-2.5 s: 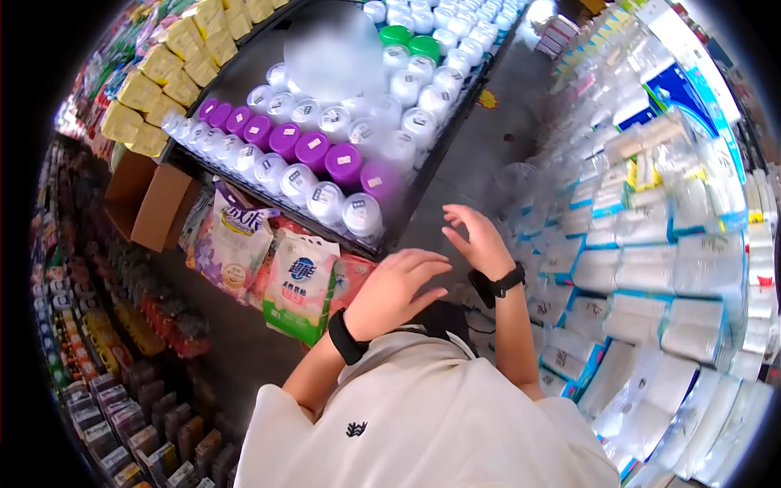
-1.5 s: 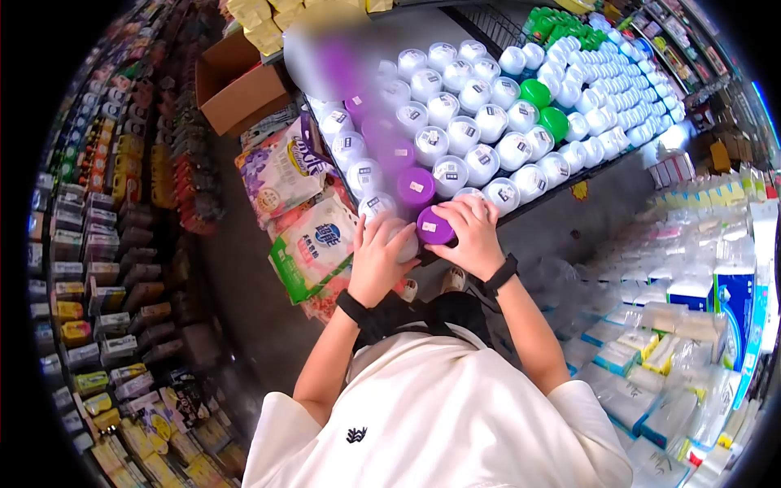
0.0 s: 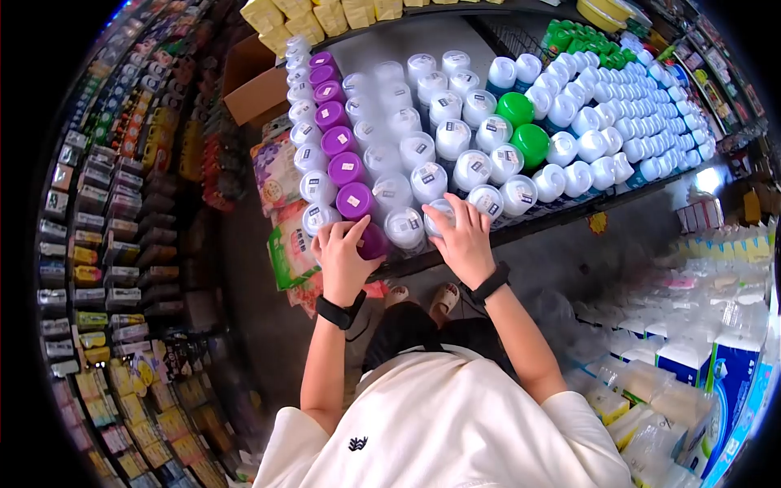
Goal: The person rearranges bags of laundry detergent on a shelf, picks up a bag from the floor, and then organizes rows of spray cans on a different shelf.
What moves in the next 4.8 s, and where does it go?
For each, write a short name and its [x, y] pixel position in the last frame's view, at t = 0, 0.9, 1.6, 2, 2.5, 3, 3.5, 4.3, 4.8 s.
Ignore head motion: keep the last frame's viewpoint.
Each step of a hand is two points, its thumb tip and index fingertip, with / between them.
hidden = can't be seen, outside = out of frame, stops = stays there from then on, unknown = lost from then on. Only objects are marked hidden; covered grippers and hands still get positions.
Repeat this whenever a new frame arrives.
left hand: [378, 259]/[367, 220] [444, 245]/[442, 196] [455, 234]/[457, 198] [453, 232]/[456, 198] [454, 234]/[454, 197] [455, 234]/[455, 198] [455, 234]/[456, 198] [508, 232]/[507, 182] [616, 227]/[615, 187]
right hand: [435, 241]/[428, 208] [454, 231]/[449, 203] [483, 226]/[482, 191] [479, 228]/[476, 194] [461, 182]/[470, 152] [455, 182]/[466, 159] [459, 184]/[473, 159] [595, 215]/[598, 202] [656, 198]/[658, 187]

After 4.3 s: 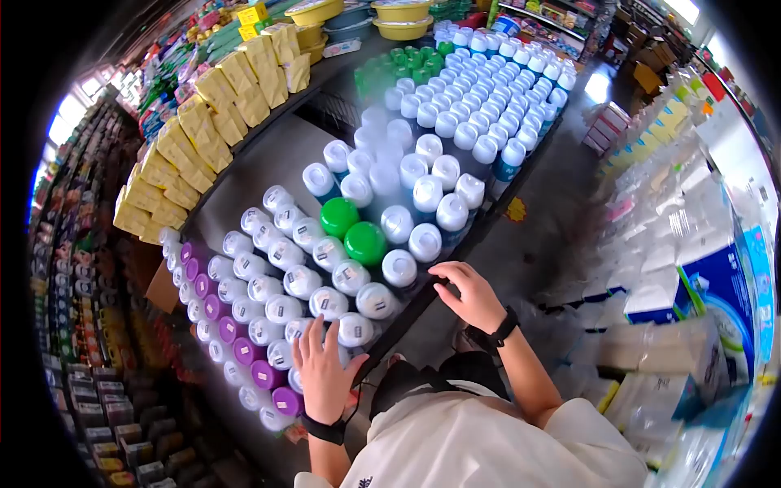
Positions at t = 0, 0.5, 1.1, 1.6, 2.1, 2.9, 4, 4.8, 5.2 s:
blue spray can with white cap: [356, 189] [356, 189] [356, 189] [354, 192] [355, 190] [366, 193] [370, 180] [370, 180] [366, 197]
left hand: [363, 359]/[335, 324] [470, 282]/[446, 246] [447, 255]/[413, 208] [425, 236]/[405, 205] [429, 240]/[406, 203] [434, 242]/[408, 203] [440, 238]/[410, 202] [399, 195]/[379, 163] [377, 203]/[358, 187]
right hand: [440, 287]/[437, 272] [513, 204]/[509, 191] [446, 161]/[426, 145] [366, 195]/[340, 185] [368, 192]/[340, 186] [364, 189]/[355, 205] [366, 180]/[344, 185] [417, 155]/[399, 146] [379, 146]/[363, 134]

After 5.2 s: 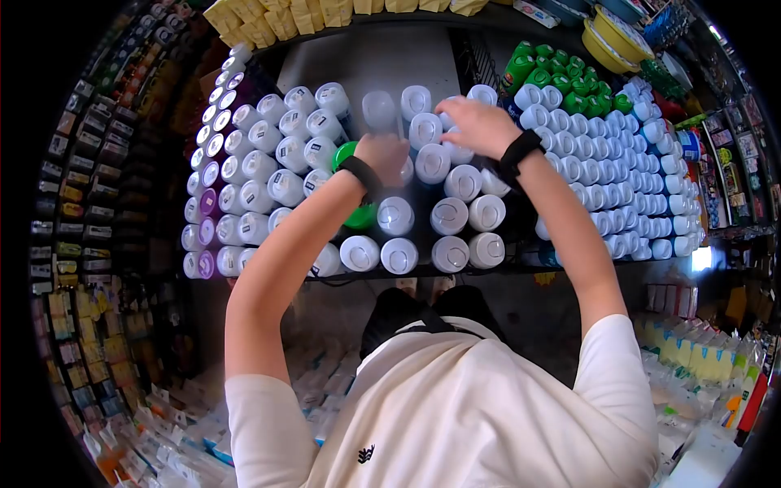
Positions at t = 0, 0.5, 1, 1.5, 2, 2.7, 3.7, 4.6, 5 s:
blue spray can with white cap: [395, 168] [396, 162] [392, 142] [394, 135] [390, 131] stops
blue spray can with white cap: [432, 163] [432, 163] [432, 163] [427, 166] [422, 167] [394, 166] [391, 174] stops
blue spray can with white cap: [463, 183] [463, 183] [463, 183] [463, 183] [463, 183] hidden hidden [452, 181] [436, 176]
left hand: [398, 183]/[397, 153] [400, 174]/[398, 151] [397, 152]/[393, 129] [401, 144]/[396, 120] [387, 148]/[390, 119] [368, 192]/[365, 171] [400, 265]/[406, 220] [455, 265]/[471, 224] [453, 247]/[460, 227]
right hand: [444, 137]/[442, 112] [420, 142]/[420, 112] [422, 136]/[420, 109] [422, 177]/[416, 148] [425, 173]/[418, 152] [377, 182]/[393, 166] [386, 178]/[399, 160] [463, 190]/[443, 175] [451, 181]/[425, 166]

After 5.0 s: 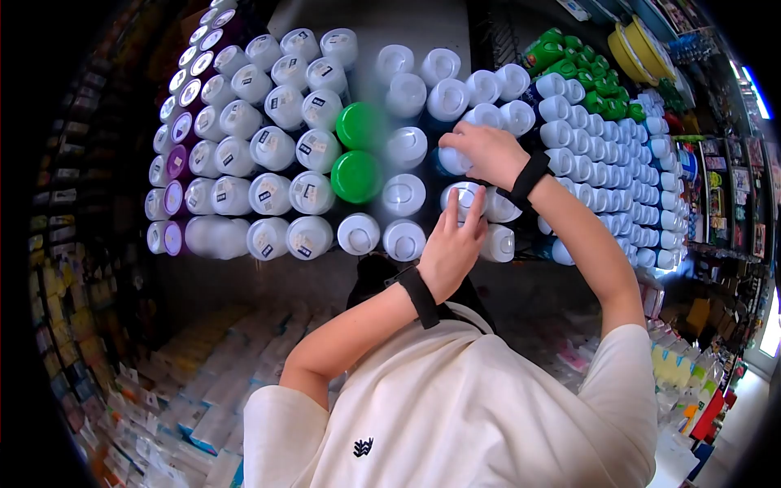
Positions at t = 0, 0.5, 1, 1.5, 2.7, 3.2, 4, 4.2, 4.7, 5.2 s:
blue spray can with white cap: [456, 156] [454, 160] [465, 163] [486, 140] [485, 143] [462, 155] stops
blue spray can with white cap: [532, 175] [532, 175] [532, 175] [532, 175] [532, 175] [532, 175] [532, 175] [532, 175] [523, 169] [533, 156]
left hand: [468, 239]/[478, 219] [465, 239]/[473, 224] [467, 240]/[475, 224] [480, 242]/[480, 186] [469, 194]/[465, 141] [460, 276]/[473, 249] [460, 273]/[474, 244] [467, 273]/[485, 242] [492, 278]/[512, 250] [492, 292]/[512, 267]
right hand: [473, 165]/[447, 143] [467, 160]/[443, 154] [473, 166]/[457, 150] [489, 150]/[497, 116] [475, 140]/[490, 105] [449, 160]/[463, 132] [478, 140]/[490, 123] [537, 144]/[550, 126] [515, 178]/[521, 150] [535, 170]/[530, 137]

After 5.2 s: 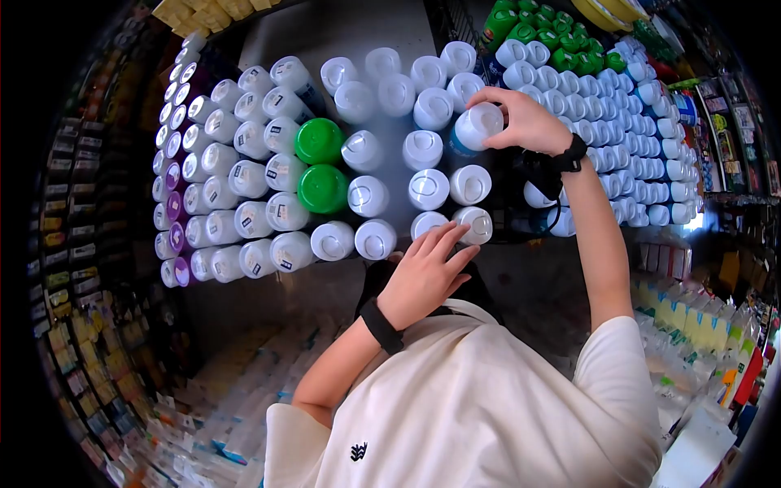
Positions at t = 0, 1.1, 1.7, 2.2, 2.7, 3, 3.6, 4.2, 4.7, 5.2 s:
blue spray can with white cap: [354, 101] [354, 101] [354, 101] [355, 103] [354, 102] [353, 102] [347, 99] [334, 63] [326, 55] [329, 64]
blue spray can with white cap: [477, 127] [461, 147] stops
blue spray can with white cap: [382, 65] [382, 65] [382, 65] [386, 59] [401, 46] [401, 44] [402, 37] stops
blue spray can with white cap: [339, 74] [339, 74] [338, 71] [336, 71] [336, 71] [336, 71] [347, 60] [364, 49] stops
left hand: [463, 277]/[477, 247] [423, 249]/[437, 211] [347, 103]/[340, 73] [361, 117]/[357, 84] [362, 119]/[356, 87] [360, 120]/[355, 90] [350, 112]/[353, 82] [337, 72]/[337, 49] [341, 67]/[333, 41] [345, 131]/[342, 98]
right hand: [486, 142]/[474, 108] [481, 154]/[447, 134] [398, 65]/[386, 41] [384, 67]/[375, 52] [399, 47]/[390, 31] [390, 46]/[382, 25] [342, 68]/[336, 56] [361, 45]/[356, 36] [379, 91]/[376, 71] [403, 103]/[381, 88]

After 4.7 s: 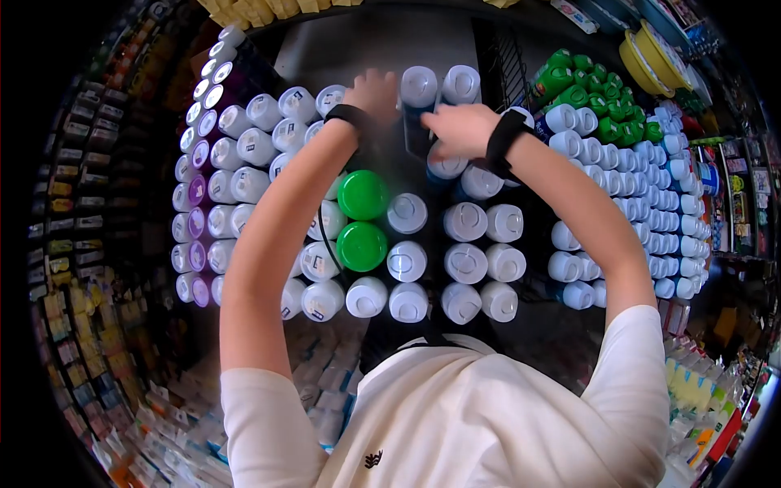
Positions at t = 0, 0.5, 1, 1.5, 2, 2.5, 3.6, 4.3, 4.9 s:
blue spray can with white cap: [447, 160] [443, 164] [415, 169] stops
left hand: [394, 111]/[389, 79] [400, 203]/[401, 164] [280, 304]/[266, 230] [413, 290]/[412, 252] [423, 237]/[410, 206] [415, 237]/[418, 215] [470, 274]/[475, 229] [471, 297]/[478, 250] unknown
right hand: [436, 156]/[435, 130] [456, 170]/[435, 148] [428, 183]/[405, 155] [418, 188]/[397, 159] [420, 180]/[403, 154] [422, 182]/[402, 156] [487, 186]/[474, 161] [475, 185]/[462, 156] [468, 183]/[455, 162]

